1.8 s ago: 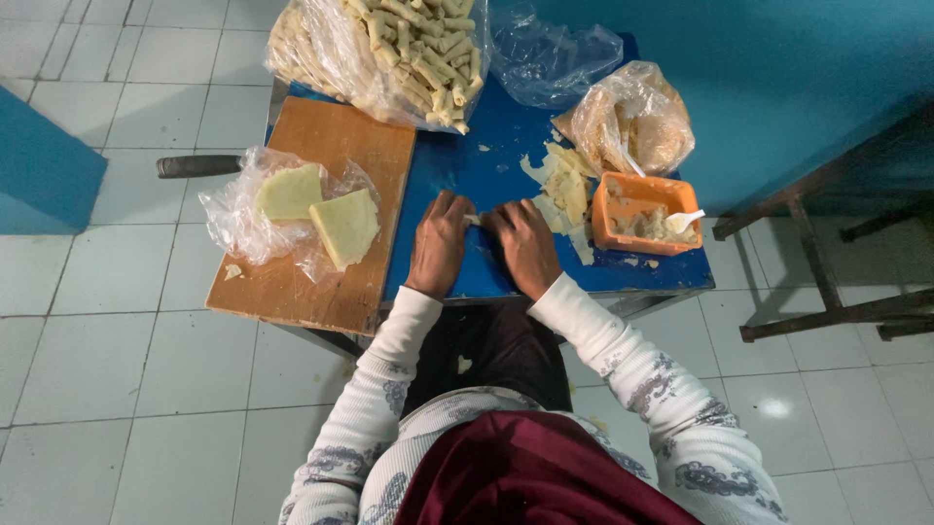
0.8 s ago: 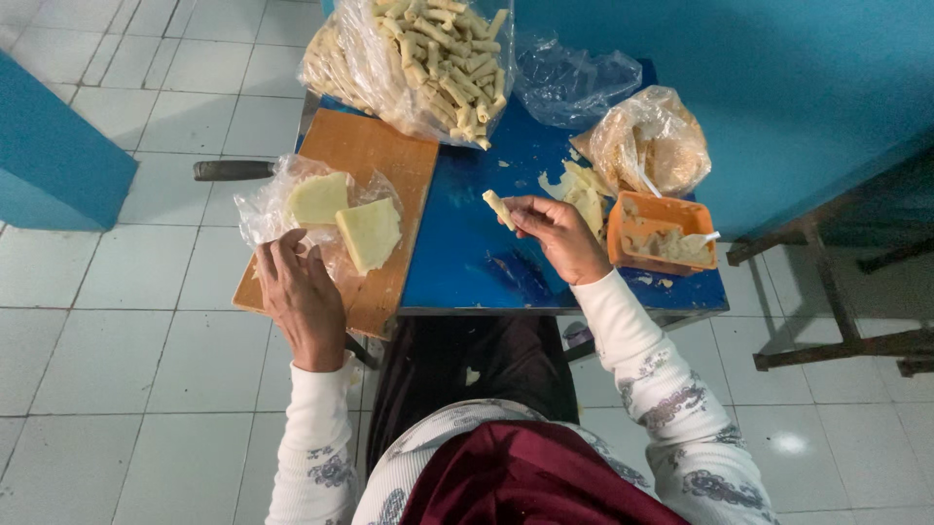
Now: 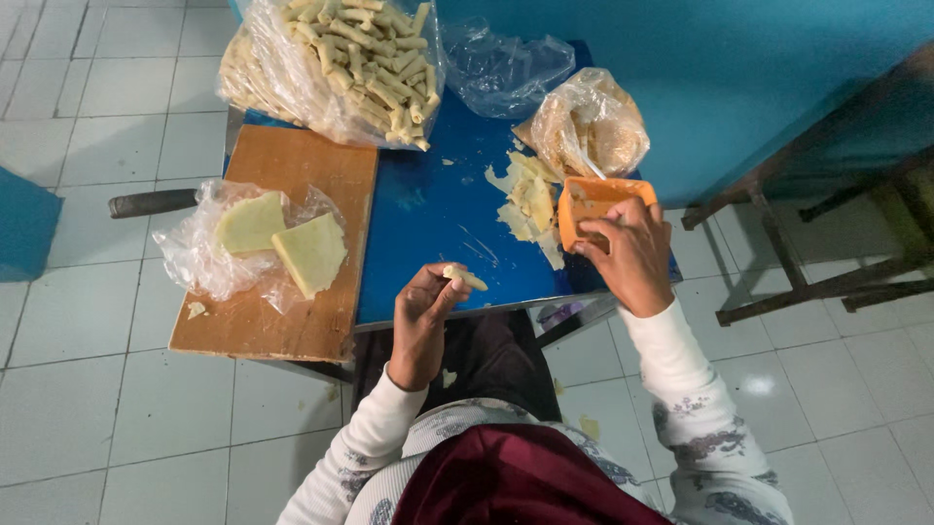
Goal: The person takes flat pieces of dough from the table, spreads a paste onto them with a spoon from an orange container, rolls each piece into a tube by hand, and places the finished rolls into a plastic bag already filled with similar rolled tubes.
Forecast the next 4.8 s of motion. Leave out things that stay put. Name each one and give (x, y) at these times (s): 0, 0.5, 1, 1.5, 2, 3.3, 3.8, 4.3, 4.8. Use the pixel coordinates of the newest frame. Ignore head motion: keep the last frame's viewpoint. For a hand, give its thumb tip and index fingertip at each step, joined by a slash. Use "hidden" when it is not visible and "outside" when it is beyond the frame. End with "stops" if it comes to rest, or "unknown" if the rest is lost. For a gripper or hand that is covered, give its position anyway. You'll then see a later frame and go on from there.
rolled dough tube: (466, 277) (470, 283) (448, 285) (421, 298) hidden hidden hidden hidden hidden
stack of square dough sheets: (309, 252) (309, 252) (309, 252) (309, 252) (309, 252) (350, 274) (424, 241) (414, 227) (317, 269)
stack of dough sheets with rounded edge: (250, 223) (250, 223) (250, 223) (250, 223) (250, 223) (328, 214) (465, 54) (466, 100) (466, 100)
clear plastic wrap: (233, 248) (233, 248) (233, 248) (233, 248) (233, 248) (289, 215) (488, 43) (492, 68) (492, 68)
left hand: (459, 280)/(461, 271) (466, 288)/(465, 278) (447, 292)/(447, 284) (422, 304)/(418, 293) (313, 258)/(278, 257) (343, 301)/(320, 278) (403, 248)/(393, 241) (390, 240)/(386, 227) (220, 272)/(238, 193)
right hand: (578, 249)/(583, 228) (572, 244)/(581, 234) (475, 302)/(464, 278) (437, 302)/(437, 271) (335, 36)/(334, 16) (339, 228)/(323, 178) (471, 63)/(467, 24) (409, 208)/(411, 187) (296, 240)/(313, 227)

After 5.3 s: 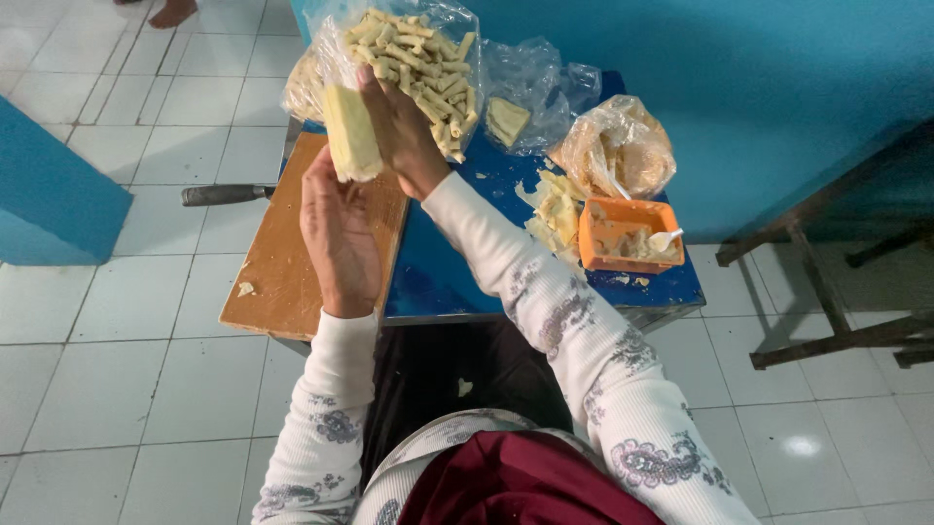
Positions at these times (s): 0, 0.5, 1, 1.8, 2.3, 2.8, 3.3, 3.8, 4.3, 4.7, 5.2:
stack of square dough sheets: (350, 133) (418, 213) (428, 223) (422, 222) (450, 232) (440, 236) (431, 241) (431, 242) (441, 251) (448, 258) (449, 257)
left hand: (325, 180)/(333, 142) (391, 218)/(408, 219) (421, 231)/(421, 224) (410, 238)/(409, 230) (424, 261)/(414, 237) (439, 270)/(435, 267) (428, 260)/(426, 236) (422, 259)/(436, 252) (451, 271)/(442, 263) (432, 264)/(438, 266) (428, 263)/(434, 265)
right hand: (364, 72)/(343, 91) (423, 231)/(430, 202) (446, 218)/(448, 207) (491, 90)/(495, 87) (450, 236)/(445, 191) (443, 265)/(451, 232) (469, 254)/(477, 233) (452, 264)/(455, 258) (466, 258)/(468, 261) (481, 241)/(469, 244) (475, 240)/(469, 247)

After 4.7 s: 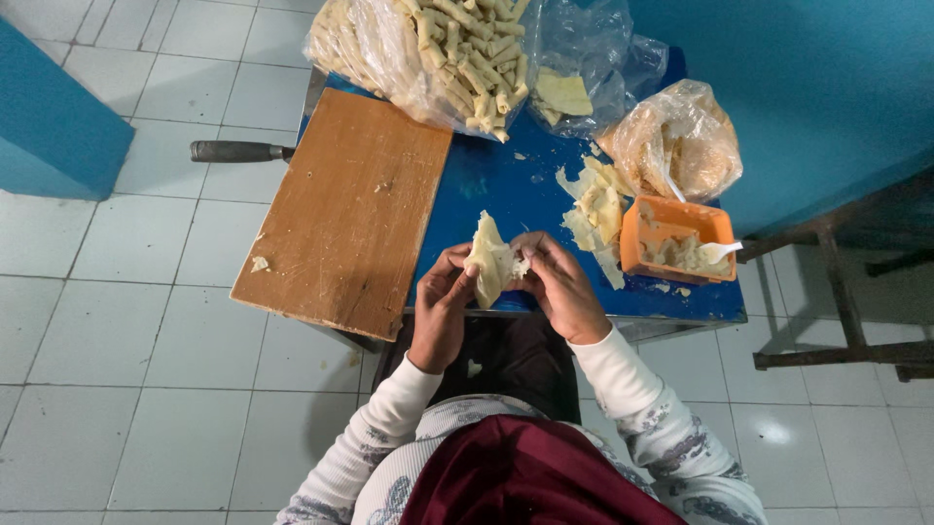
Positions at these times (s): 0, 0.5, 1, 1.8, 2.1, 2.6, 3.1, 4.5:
ragged dough sheet: hidden hidden hidden (534, 253) (570, 223) (563, 266) hidden (597, 263)
thin translucent dough sheet: hidden hidden hidden hidden hidden hidden (513, 248) (519, 204)
left hand: (473, 267)/(478, 268) (467, 263)/(472, 266) (502, 284)/(485, 264) (460, 257)/(471, 251) (457, 253)/(467, 251) (462, 258)/(462, 259) (456, 257)/(465, 258) (474, 250)/(470, 250)
right hand: (529, 245)/(514, 245) (522, 243)/(513, 248) (497, 266)/(505, 250) (556, 252)/(547, 241) (600, 234)/(601, 230) (558, 265)/(559, 233) (521, 234)/(517, 238) (521, 242)/(516, 243)

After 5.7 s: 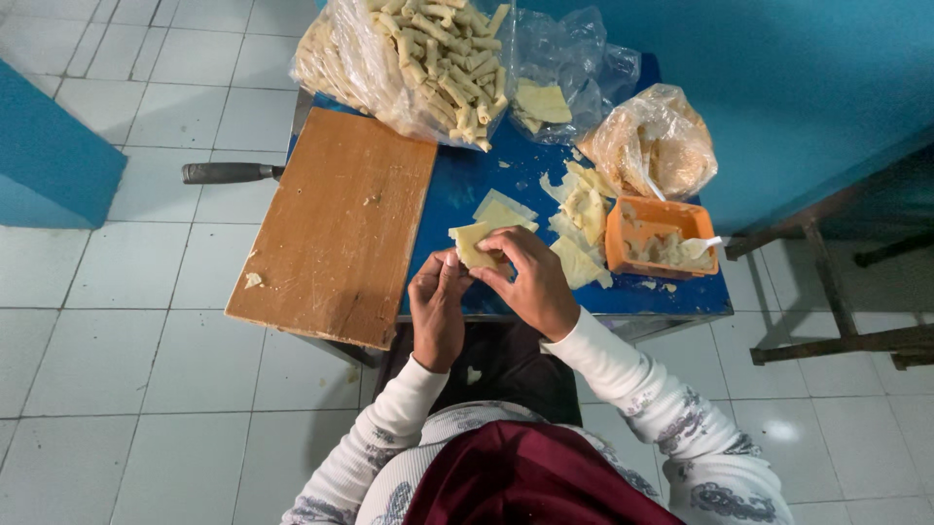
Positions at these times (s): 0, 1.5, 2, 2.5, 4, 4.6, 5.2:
stack of square dough sheets: (476, 245) (475, 261) (449, 256) (454, 253) (454, 257) (470, 265) (476, 273)
thin translucent dough sheet: hidden (489, 250) (527, 181) (490, 226) (495, 226) hidden hidden
left hand: (450, 257)/(467, 260) (458, 258)/(466, 259) (428, 264)/(428, 263) (441, 262)/(445, 259) (445, 262)/(447, 263) (463, 271)/(465, 271) (461, 270)/(460, 273)
right hand: (478, 268)/(488, 246) (507, 249)/(497, 242) (526, 192)/(529, 187) (493, 248)/(492, 235) (507, 254)/(498, 243) (484, 265)/(483, 260) (503, 264)/(504, 266)

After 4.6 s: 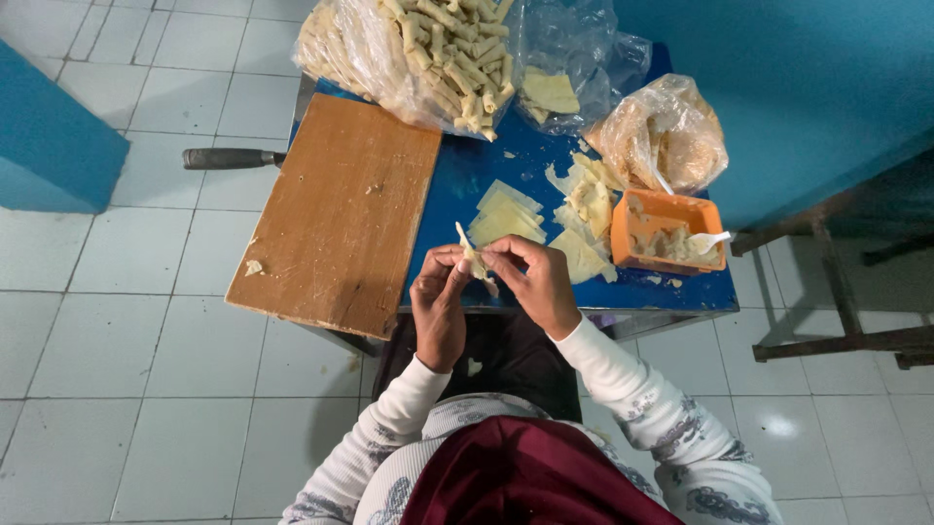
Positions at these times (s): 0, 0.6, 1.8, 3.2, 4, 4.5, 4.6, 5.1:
stack of square dough sheets: (473, 257) (478, 265) (467, 252) (488, 267) (438, 257) (474, 256) (484, 251) (492, 257)
torn dough sheet: hidden hidden hidden hidden (526, 241) (575, 175) (584, 180) (584, 180)
left hand: (465, 262)/(468, 263) (463, 262)/(462, 265) (434, 259)/(453, 234) (476, 282)/(482, 274) (419, 280)/(423, 259) (453, 268)/(456, 267) (453, 265)/(459, 263) (453, 253)/(462, 253)
right hand: (486, 257)/(486, 252) (507, 256)/(507, 258) (484, 279)/(486, 253) (500, 267)/(505, 267) (566, 230)/(552, 225) (572, 193)/(565, 183) (547, 217)/(537, 208) (542, 238)/(538, 209)

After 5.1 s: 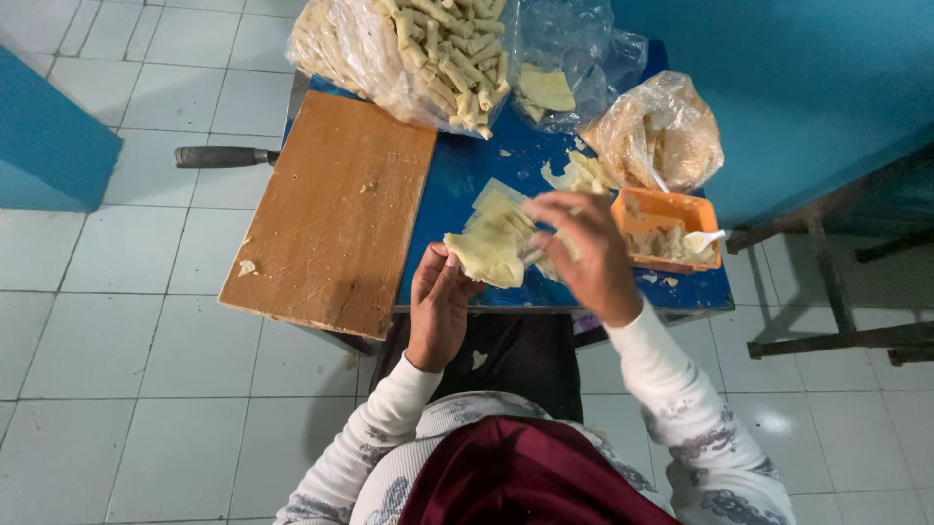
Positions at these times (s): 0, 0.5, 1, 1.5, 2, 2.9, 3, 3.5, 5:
stack of square dough sheets: (487, 257) (470, 245) (491, 282) (481, 259) (498, 260) (492, 265) (492, 265) (496, 267) (494, 279)
left hand: (449, 253)/(458, 253) (434, 256)/(443, 253) (458, 279)/(471, 275) (477, 282)/(472, 276) (480, 288)/(483, 286) (486, 295)/(485, 289) (485, 296)/(484, 291) (489, 295)/(482, 287) (478, 288)/(477, 286)
right hand: (537, 237)/(533, 208) (555, 272)/(536, 257) (502, 257)/(506, 232) (477, 283)/(492, 265) (490, 287)/(496, 278) (498, 293)/(499, 285) (499, 291)/(499, 283) (501, 287)/(497, 286) (507, 280)/(503, 281)

